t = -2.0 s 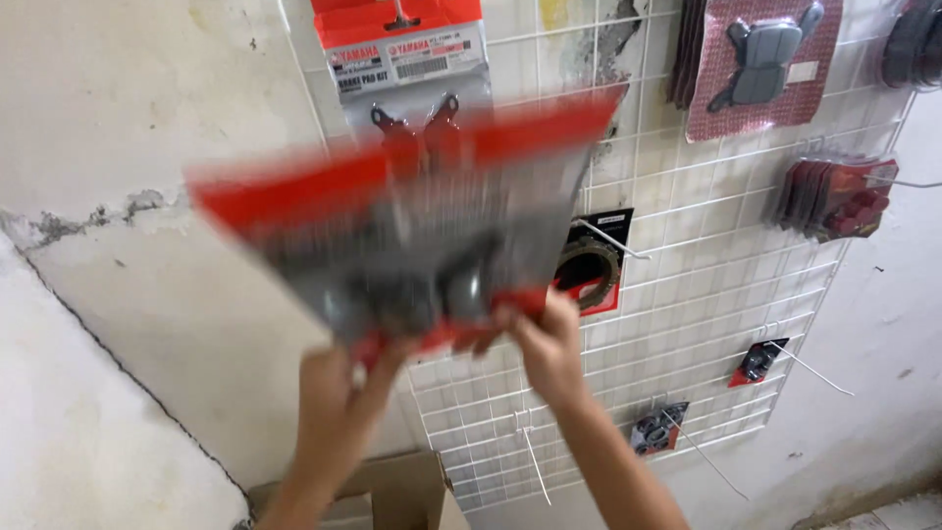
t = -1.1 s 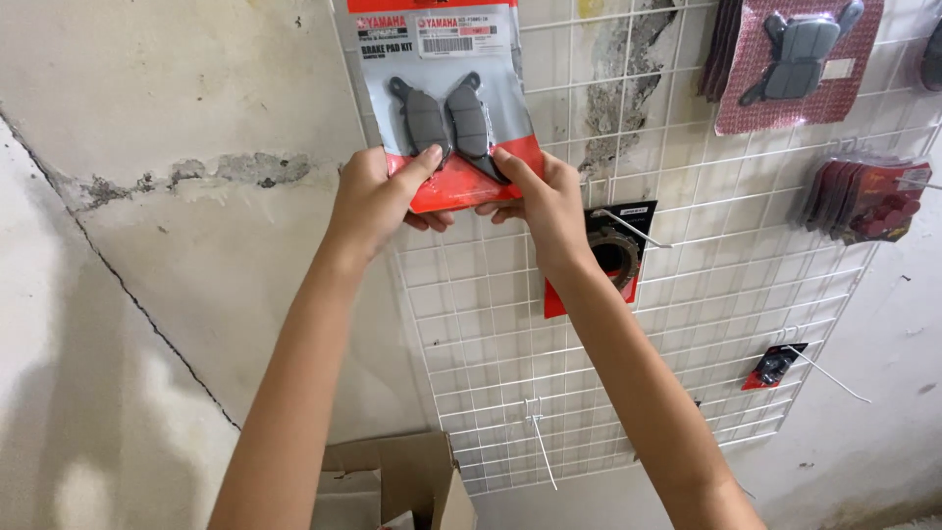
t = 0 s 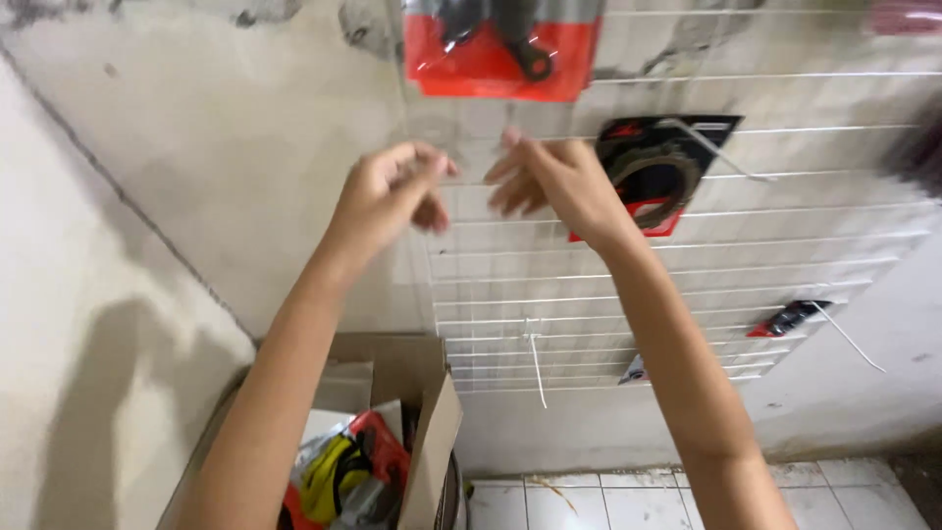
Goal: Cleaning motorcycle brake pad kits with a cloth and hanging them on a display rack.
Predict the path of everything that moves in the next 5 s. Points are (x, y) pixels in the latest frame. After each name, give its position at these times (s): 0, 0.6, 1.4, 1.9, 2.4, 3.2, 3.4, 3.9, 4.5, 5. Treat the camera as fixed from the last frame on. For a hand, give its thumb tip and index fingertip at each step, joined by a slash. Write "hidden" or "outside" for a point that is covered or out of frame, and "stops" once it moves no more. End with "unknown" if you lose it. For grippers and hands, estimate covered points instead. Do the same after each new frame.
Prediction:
yellow cloth with black trim: (333, 474) (333, 474) outside outside outside outside outside outside outside outside
left hand: (436, 154)/(447, 161) outside outside outside outside outside outside outside outside outside
right hand: (521, 124)/(496, 159) (279, 495)/(267, 481) outside/(244, 516) outside outside (293, 434)/(299, 437) (281, 427)/(287, 428) (257, 520)/(255, 505) outside outside

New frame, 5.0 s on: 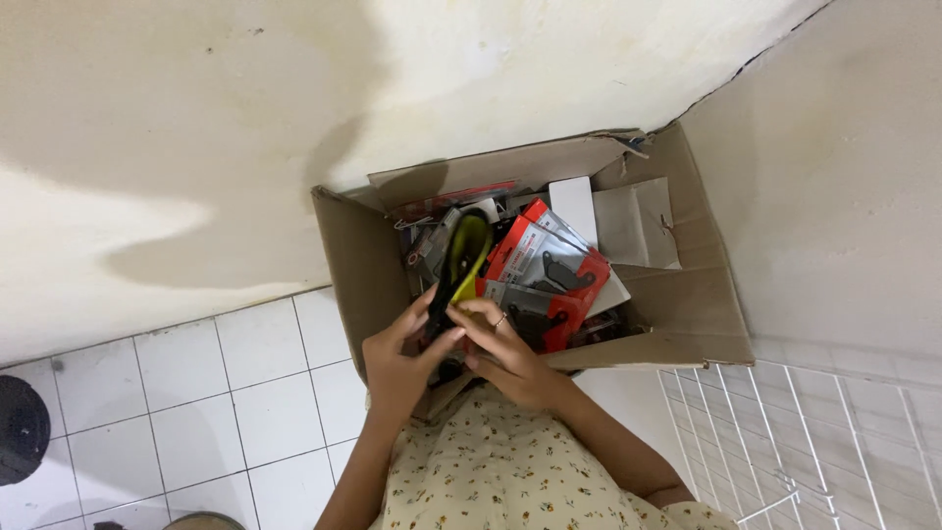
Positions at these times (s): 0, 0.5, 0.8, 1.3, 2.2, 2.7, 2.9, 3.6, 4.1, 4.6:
yellow cloth with black trim: (464, 262) (465, 333) (481, 318) (474, 302) (478, 342) (478, 317) (475, 318) (473, 309) (610, 283) (541, 358)
left hand: (457, 328)/(431, 281) (425, 321)/(431, 297) (432, 328)/(415, 286) (446, 333)/(434, 282) (419, 337)/(427, 318) (401, 320)/(422, 267) (437, 316)/(427, 263) (455, 343)/(405, 268) (415, 343)/(422, 326) (511, 393)/(500, 377)
right hand: (470, 352)/(453, 310) (497, 312)/(495, 282) (515, 283)/(513, 285) (506, 317)/(516, 247) (530, 335)/(508, 353) (520, 329)/(507, 334) (508, 332)/(501, 326) (506, 328)/(507, 284) (618, 294)/(636, 272) (553, 364)/(543, 341)

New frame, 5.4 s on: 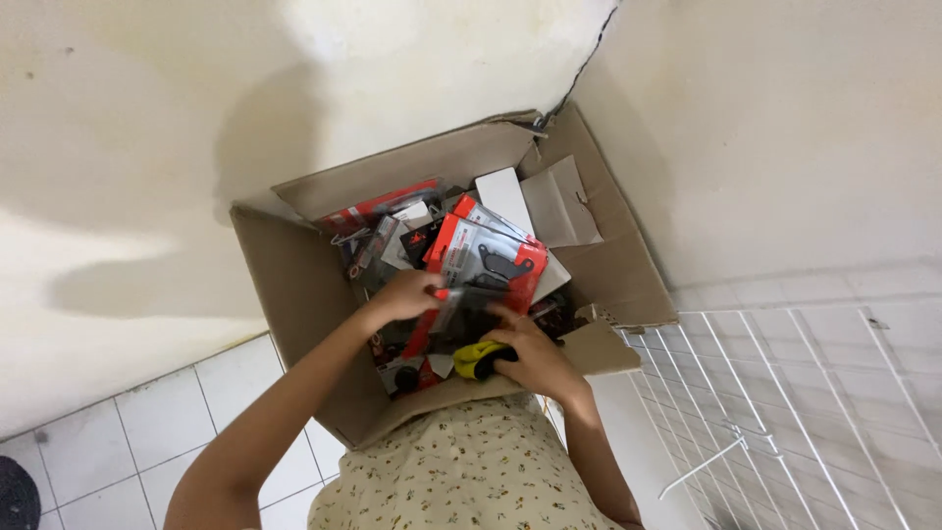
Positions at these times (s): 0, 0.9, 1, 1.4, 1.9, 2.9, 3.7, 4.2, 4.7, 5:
yellow cloth with black trim: (481, 359) (463, 310) (486, 293) (417, 302) (402, 314) (361, 390) (372, 382) (317, 435) (317, 396) (343, 333)
red and silver Yamaha brake pad kit: (464, 317) (388, 309) (370, 315) (338, 320) (346, 321) (368, 291) (382, 318) (380, 324) (390, 314) (360, 334)
left hand: (436, 301)/(435, 291) (369, 333)/(364, 300) (352, 337)/(342, 302) (329, 342)/(313, 316) (339, 345)/(319, 320) (308, 355)/(348, 323) (306, 342)/(356, 314) (319, 341)/(360, 313) (313, 356)/(354, 325) (272, 337)/(323, 296)
right hand: (497, 366)/(483, 340) (476, 297)/(481, 271) (494, 290)/(506, 257) (425, 324)/(404, 279) (430, 329)/(392, 295) (371, 407)/(346, 371) (385, 382)/(335, 374) (318, 408)/(291, 400) (322, 372)/(287, 367) (360, 321)/(312, 318)

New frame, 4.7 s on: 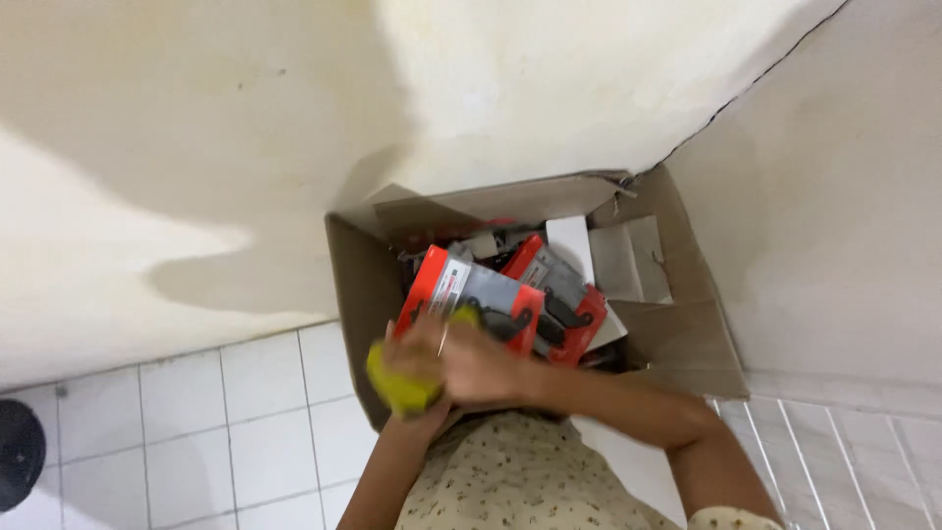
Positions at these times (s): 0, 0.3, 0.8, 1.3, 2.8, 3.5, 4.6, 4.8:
yellow cloth with black trim: (405, 378) (434, 322) (462, 264) (453, 286) (416, 267) (436, 322) (496, 310) (483, 341)
red and silver Yamaha brake pad kit: (468, 312) (453, 324) (469, 338) (477, 348) (464, 323) (447, 304) (398, 306) (379, 309)
left hand: (388, 342)/(427, 318) (366, 316)/(416, 285) (395, 328)/(440, 305) (400, 323)/(442, 310) (371, 309)/(417, 287) (354, 316)/(398, 290) (292, 336)/(331, 288) (277, 340)/(320, 289)
right hand: (408, 357)/(385, 345) (446, 314)/(411, 303) (452, 304)/(441, 303) (458, 312)/(435, 308) (435, 300)/(406, 263) (444, 344)/(411, 319) (503, 335)/(487, 285) (516, 351)/(474, 308)

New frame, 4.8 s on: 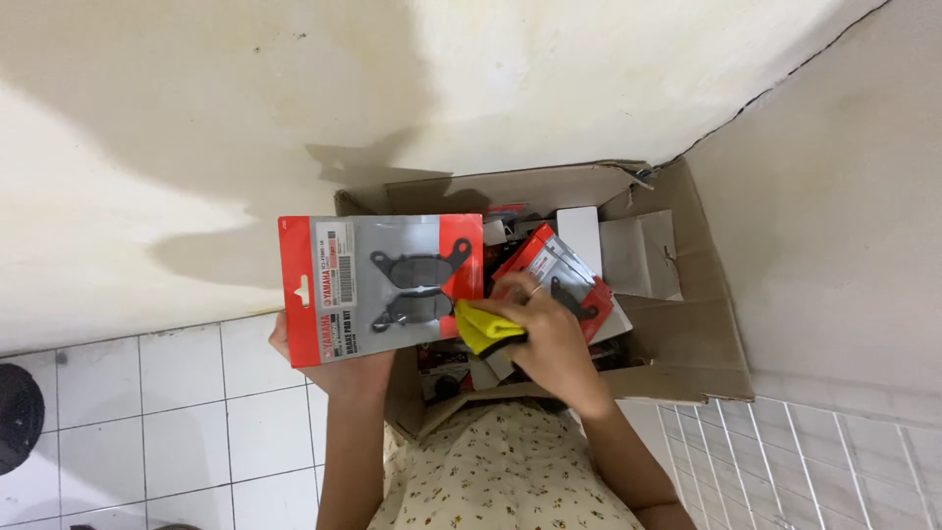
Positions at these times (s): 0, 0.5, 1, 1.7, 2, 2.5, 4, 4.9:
yellow cloth with black trim: (487, 327) (485, 327) (511, 295) (477, 283) (497, 303) (492, 270) (464, 296) (521, 263)
red and silver Yamaha brake pad kit: (383, 289) (374, 246) (366, 261) (440, 294) (460, 307) (477, 320) (479, 316) (459, 304)
left hand: (277, 314)/(323, 264) (284, 338)/(333, 264) (381, 306)/(373, 270) (436, 322)/(433, 295) (447, 334)/(444, 302) (465, 341)/(439, 288) (480, 348)/(466, 297) (452, 336)/(430, 288)
right hand: (521, 339)/(480, 293) (478, 317)/(475, 296) (510, 313)/(501, 265) (492, 298)/(478, 252) (514, 312)/(473, 284) (461, 305)/(463, 263) (464, 284)/(467, 251) (500, 279)/(493, 256)

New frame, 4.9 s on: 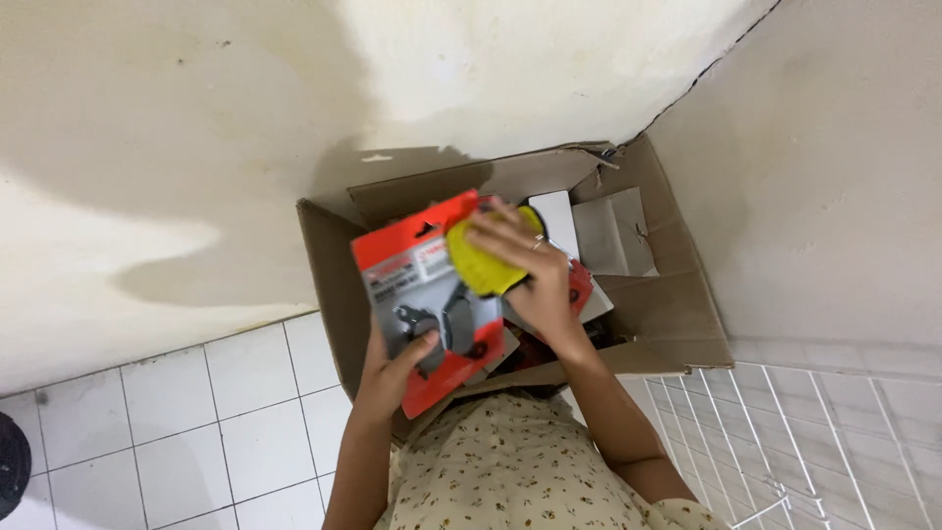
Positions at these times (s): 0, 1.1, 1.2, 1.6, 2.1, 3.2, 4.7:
yellow cloth with black trim: (489, 253) (476, 314) (456, 346) (444, 380) (380, 383) (460, 349) (417, 302)
red and silver Yamaha brake pad kit: (434, 302) (370, 271) (352, 265) (373, 267) (372, 275) (369, 274) (378, 308)
left hand: (430, 334)/(403, 289) (400, 313)/(371, 278) (380, 309)/(353, 280) (363, 321)/(366, 296) (310, 381)/(364, 312) (422, 327)/(349, 273) (338, 356)/(371, 291)
right hand: (471, 271)/(459, 249) (475, 316)/(476, 284) (462, 350)/(459, 311) (438, 366)/(435, 340) (354, 397)/(352, 357) (439, 335)/(449, 299) (418, 308)/(406, 255)

